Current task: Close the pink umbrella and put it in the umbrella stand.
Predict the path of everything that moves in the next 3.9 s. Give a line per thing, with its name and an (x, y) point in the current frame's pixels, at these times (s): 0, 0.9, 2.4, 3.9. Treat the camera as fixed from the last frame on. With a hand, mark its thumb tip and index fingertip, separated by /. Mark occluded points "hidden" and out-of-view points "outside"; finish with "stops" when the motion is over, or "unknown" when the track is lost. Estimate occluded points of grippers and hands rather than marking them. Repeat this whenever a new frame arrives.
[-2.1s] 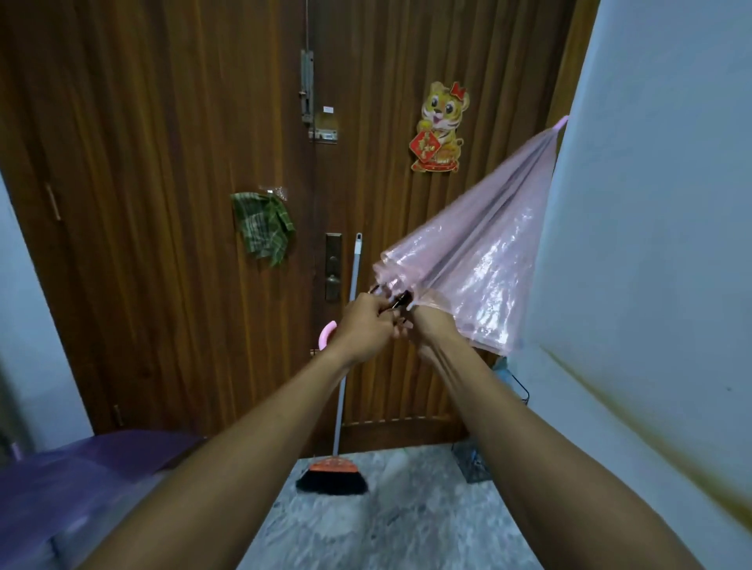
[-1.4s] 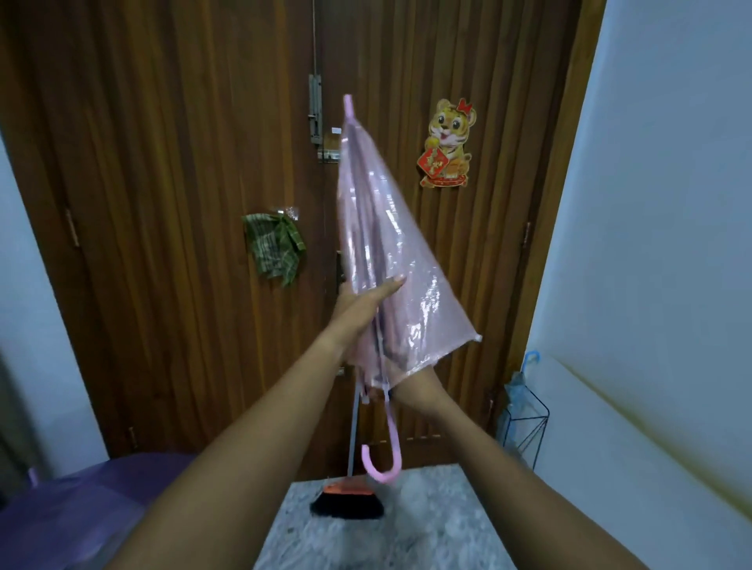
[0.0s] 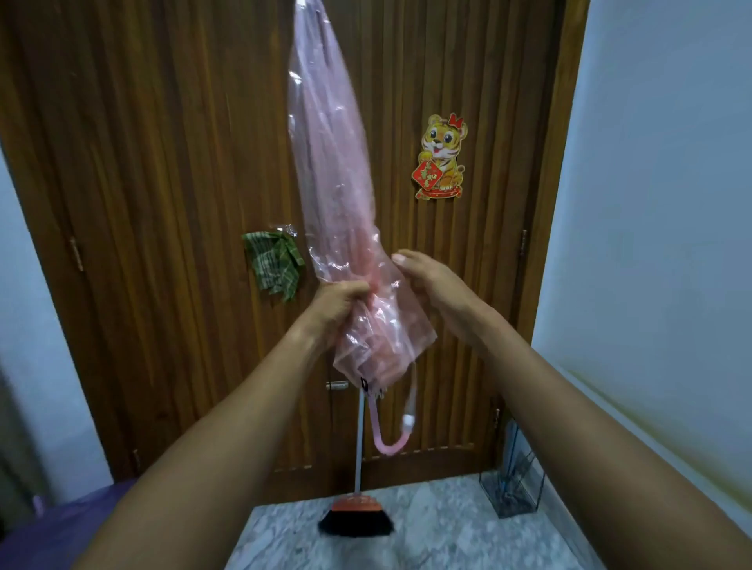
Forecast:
pink umbrella: (347, 223) (328, 251) (322, 253) (319, 247)
left hand: (378, 299)/(378, 295) (353, 311)/(349, 303) (349, 293)/(353, 284) (341, 293)/(322, 258)
right hand: (385, 252)/(386, 258) (455, 222)/(432, 231) (420, 267)/(413, 265) (424, 262)/(412, 254)

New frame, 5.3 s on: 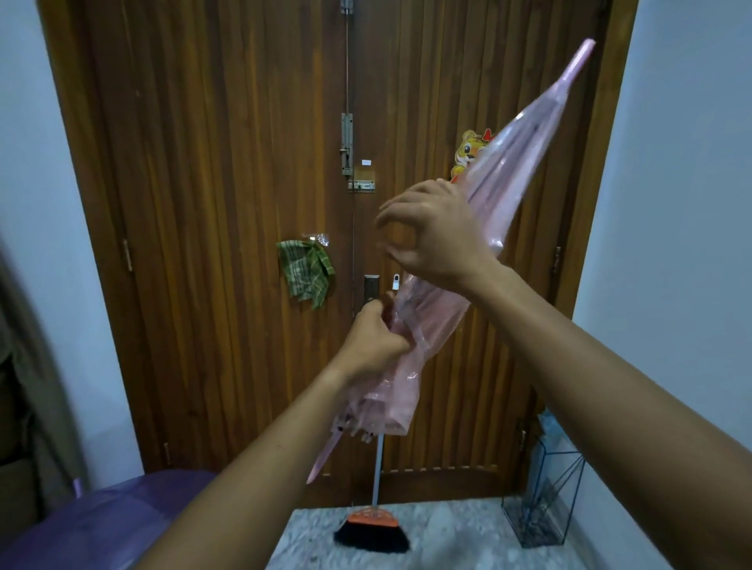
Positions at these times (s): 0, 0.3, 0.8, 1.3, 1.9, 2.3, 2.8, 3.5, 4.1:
pink umbrella: (447, 288) (420, 265) (379, 293) (412, 280) (403, 304) (399, 293) (393, 290) (447, 270) (413, 290)
left hand: (414, 339)/(416, 321) (411, 336)/(418, 301) (383, 327)/(380, 302) (413, 323)/(419, 298) (411, 326)/(392, 278) (406, 333)/(391, 280) (397, 327)/(345, 267) (430, 323)/(417, 312) (428, 313)/(426, 304)
right hand: (380, 241)/(378, 223) (464, 278)/(442, 276) (415, 314)/(411, 318) (420, 296)/(407, 298) (443, 302)/(435, 296) (447, 309)/(437, 289) (455, 290)/(449, 289) (438, 306)/(431, 303) (429, 307)/(422, 313)

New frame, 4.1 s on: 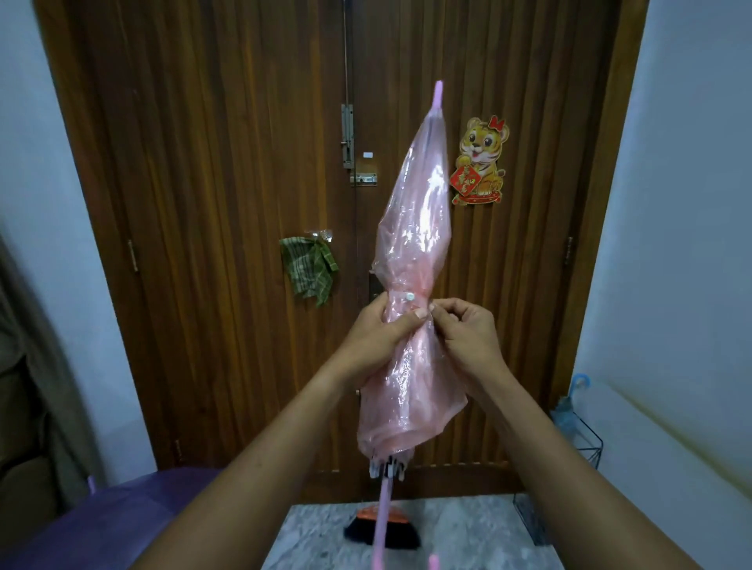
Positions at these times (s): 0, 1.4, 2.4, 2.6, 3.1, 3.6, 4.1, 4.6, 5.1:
pink umbrella: (410, 288) (399, 277) (409, 283) (410, 278) (406, 288) (413, 287) (418, 280) (419, 280) (410, 288)
left hand: (425, 312)/(424, 303) (403, 300)/(403, 291) (406, 316)/(393, 294) (405, 316)/(392, 290) (400, 324)/(394, 298) (408, 325)/(404, 299) (404, 324)/(397, 294) (396, 328)/(396, 297) (392, 334)/(387, 308)
right hand: (427, 306)/(420, 312) (404, 286)/(405, 285) (414, 302)/(418, 280) (411, 303)/(417, 290) (405, 308)/(403, 295) (407, 311)/(402, 299) (403, 300)/(423, 295) (398, 304)/(422, 273) (395, 311)/(412, 292)

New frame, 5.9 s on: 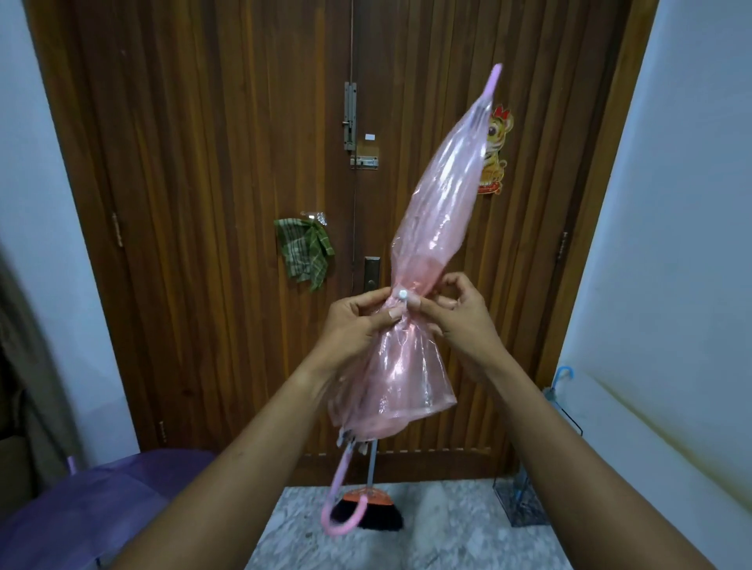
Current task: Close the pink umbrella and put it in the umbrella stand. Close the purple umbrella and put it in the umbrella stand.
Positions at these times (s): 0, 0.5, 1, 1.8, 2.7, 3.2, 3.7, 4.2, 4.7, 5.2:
pink umbrella: (414, 280) (415, 332) (517, 365) (570, 342) (555, 444) (554, 418) (549, 439) stops
purple umbrella: (88, 508) (88, 508) (88, 508) (88, 508) (88, 508) (88, 508) (88, 508) (88, 508) (93, 526) (86, 542)
left hand: (401, 317)/(399, 294) (408, 336)/(413, 318) (497, 345)/(509, 362) (577, 319)/(573, 323) (554, 414)/(556, 413) (548, 389)/(546, 387) (437, 391)/(438, 389) (222, 473)/(227, 465) outside outside
right hand: (410, 302)/(424, 283) (409, 340)/(426, 324) (517, 360)/(519, 353) (575, 329)/(576, 330) (554, 417)/(555, 421) (558, 395)/(570, 399) (459, 380)/(456, 380) (261, 453)/(260, 451) outside outside

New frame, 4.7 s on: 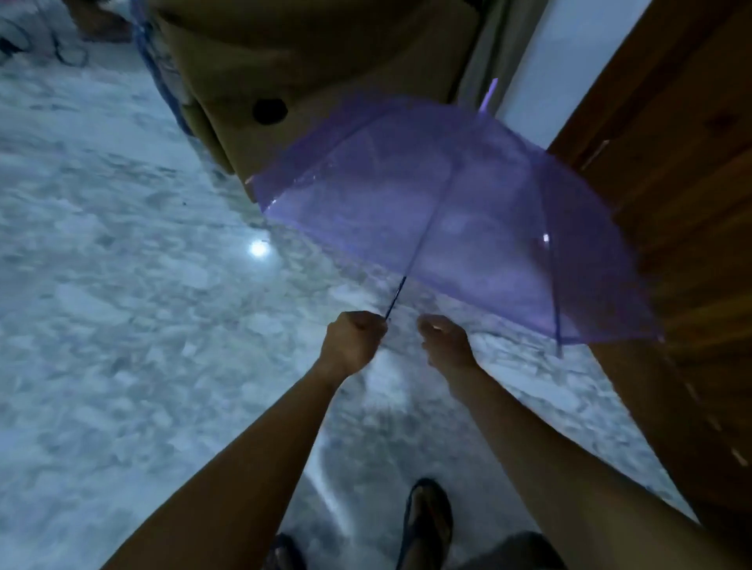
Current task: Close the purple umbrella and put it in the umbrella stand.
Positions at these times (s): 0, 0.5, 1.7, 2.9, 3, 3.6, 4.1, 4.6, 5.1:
purple umbrella: (441, 229) (471, 160) hidden hidden hidden hidden hidden hidden hidden
left hand: (389, 328)/(392, 332) (398, 307)/(402, 302) unknown
right hand: (418, 324)/(415, 323) (418, 265)/(417, 264) unknown

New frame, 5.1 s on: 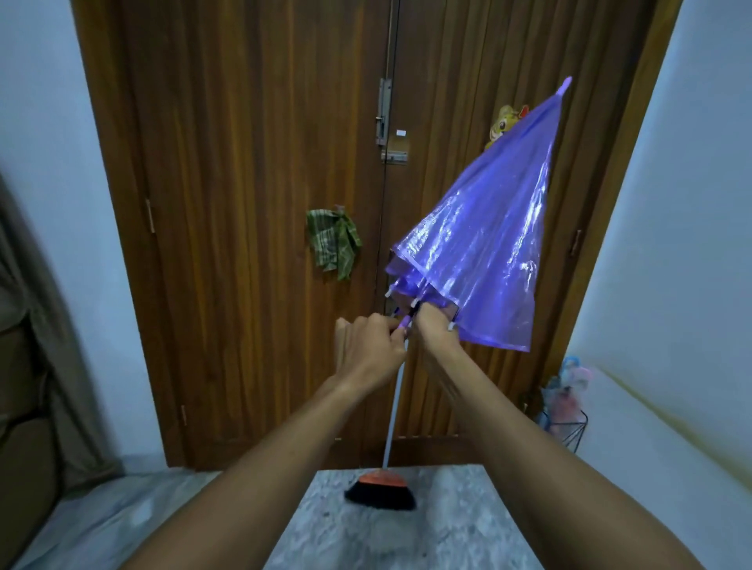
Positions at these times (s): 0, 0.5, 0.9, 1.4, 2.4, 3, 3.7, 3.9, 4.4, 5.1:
purple umbrella: (472, 241) (457, 258) (462, 242) (484, 252) (475, 260) (421, 231) (359, 198) (406, 198) (426, 184) (346, 199)
left hand: (400, 322)/(399, 329) (400, 318)/(382, 351) (410, 310)/(381, 340) (403, 301)/(381, 336) (394, 303)/(397, 329) (342, 259)/(352, 277) (361, 230)/(353, 210) (393, 251)/(397, 225) (412, 289)/(422, 214) (360, 255)/(364, 238)
right hand: (416, 308)/(418, 303) (425, 282)/(417, 290) (450, 256)/(427, 276) (444, 261)/(431, 266) unknown

